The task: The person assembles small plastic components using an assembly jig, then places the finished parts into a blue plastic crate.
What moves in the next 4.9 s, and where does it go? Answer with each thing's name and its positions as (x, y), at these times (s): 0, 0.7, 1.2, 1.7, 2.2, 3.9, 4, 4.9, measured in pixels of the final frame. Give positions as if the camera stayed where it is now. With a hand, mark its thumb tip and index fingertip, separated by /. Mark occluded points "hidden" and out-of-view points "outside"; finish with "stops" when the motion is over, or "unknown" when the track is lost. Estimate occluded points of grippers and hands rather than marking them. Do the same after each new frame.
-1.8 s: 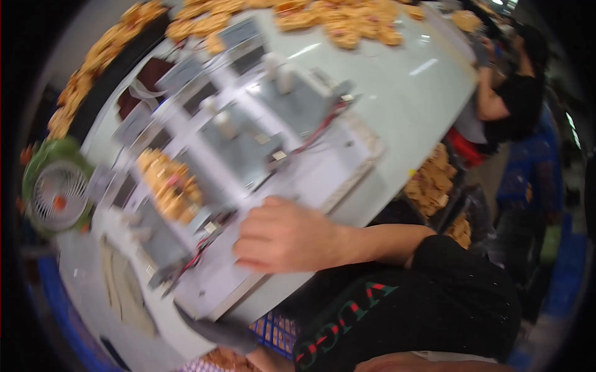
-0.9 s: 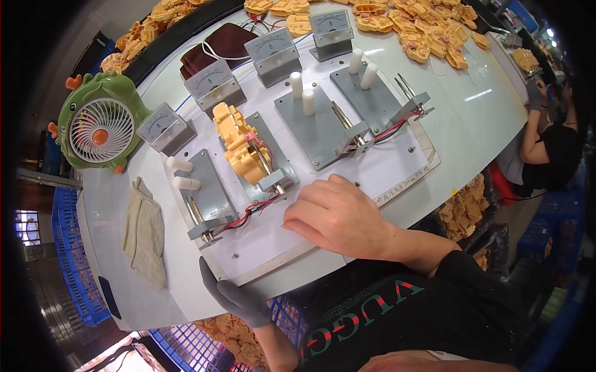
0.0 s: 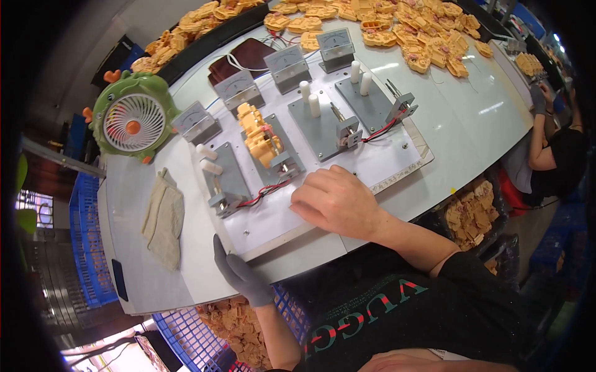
yellow plastic gearbox: (259, 136) (259, 136) (259, 136) (259, 136) (259, 136) (65, 264) hidden hidden
left hand: (228, 255)/(216, 239) (229, 243)/(216, 229) (229, 261)/(213, 248) (238, 268)/(226, 250) (238, 266)/(219, 253) (63, 275)/(68, 254) (63, 271)/(71, 253) (216, 261)/(203, 249)
right hand: (299, 207)/(302, 202) (297, 200)/(301, 195) (292, 212)/(299, 205) (307, 225)/(303, 214) (305, 215)/(305, 206) (315, 160)/(304, 130) (317, 156)/(306, 127) (438, 67)/(440, 56)

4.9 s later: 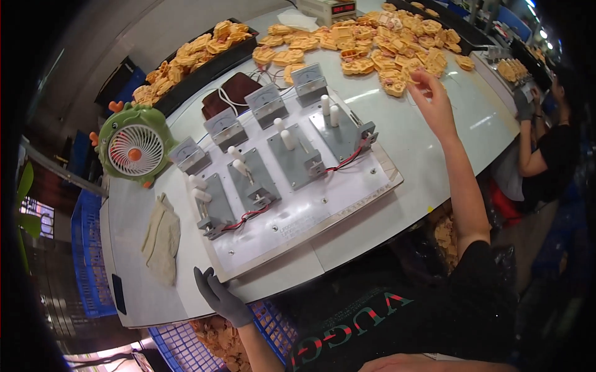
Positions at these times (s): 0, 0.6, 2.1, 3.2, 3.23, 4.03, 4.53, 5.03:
yellow plastic gearbox: (393, 84) (404, 106) (229, 155) (237, 170) stops
left hand: (208, 279)/(196, 268) (208, 303)/(193, 289) (234, 143)/(213, 126) (214, 174)/(193, 147) (200, 187)/(179, 159) (226, 274)/(210, 259) (220, 282)/(206, 267) (185, 260)/(163, 235)
right hand: (407, 89)/(410, 78) (406, 122)/(411, 108) (270, 228)/(266, 202) (298, 206)/(297, 179) (307, 202)/(306, 176) (279, 227)/(280, 221) (272, 235)/(274, 228) (279, 230)/(280, 224)

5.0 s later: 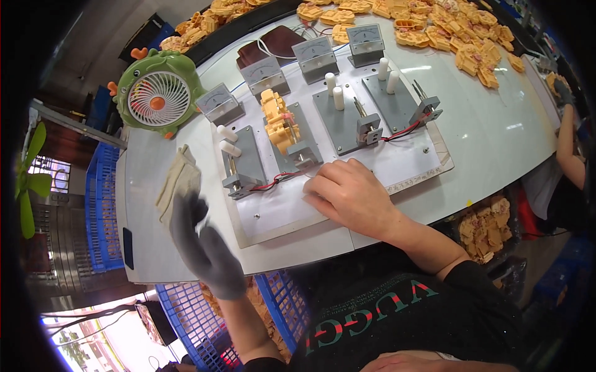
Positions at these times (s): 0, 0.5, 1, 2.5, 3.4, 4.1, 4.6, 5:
left hand: (200, 224)/(177, 194) (281, 104)/(258, 92) (268, 100)/(257, 98) (231, 252)/(216, 242) (233, 255)/(221, 243) (233, 251)/(221, 238) stops
right hand: (313, 198)/(316, 192) (308, 201)/(312, 193) (313, 200)/(314, 198) (318, 219)/(318, 211) (315, 209)/(313, 197) (318, 199)/(320, 192) stops

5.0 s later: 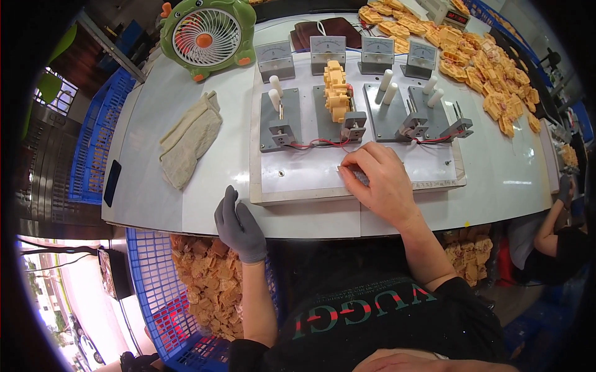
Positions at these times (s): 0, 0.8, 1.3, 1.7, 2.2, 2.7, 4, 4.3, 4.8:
right hand: (348, 171)/(354, 168) (341, 171)/(349, 170) (335, 169)/(345, 167) stops

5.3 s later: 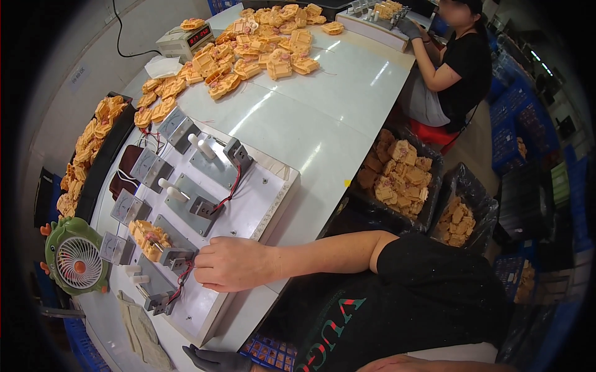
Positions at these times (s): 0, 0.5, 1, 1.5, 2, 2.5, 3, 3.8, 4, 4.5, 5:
yellow plastic gearbox: (149, 239) (149, 239) (149, 239) (152, 236) (151, 233) (111, 274) (308, 256) (451, 225) hidden hidden hidden
yellow plastic gearbox: (279, 64) (279, 64) (279, 64) (279, 64) (279, 64) (279, 64) (279, 64) (279, 64) (279, 64) (279, 64) (285, 83)
right hand: (207, 283)/(210, 278) (207, 286)/(209, 279) (202, 277)/(198, 264) (197, 277)/(178, 251) (196, 288)/(174, 267) (197, 290)/(173, 268) (312, 267)/(289, 253) (453, 212)/(450, 218) (444, 201)/(442, 205) (289, 83)/(288, 67) (283, 96)/(282, 69)

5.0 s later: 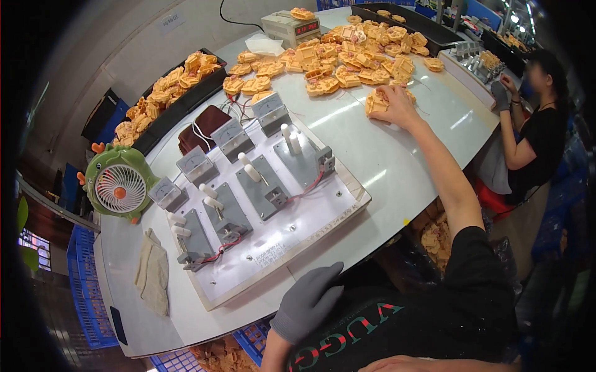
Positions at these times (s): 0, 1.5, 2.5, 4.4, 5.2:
yellow plastic gearbox: (379, 104) (209, 285) (203, 199) (209, 202) (209, 202)
left hand: (338, 292)/(334, 266) (205, 284)/(156, 258) (200, 163)/(190, 160) (198, 305)/(189, 299) unknown
right hand: (374, 116)/(379, 90) (252, 292)/(242, 266) (240, 257)/(234, 236) (249, 261)/(252, 254) (247, 262)/(251, 256)

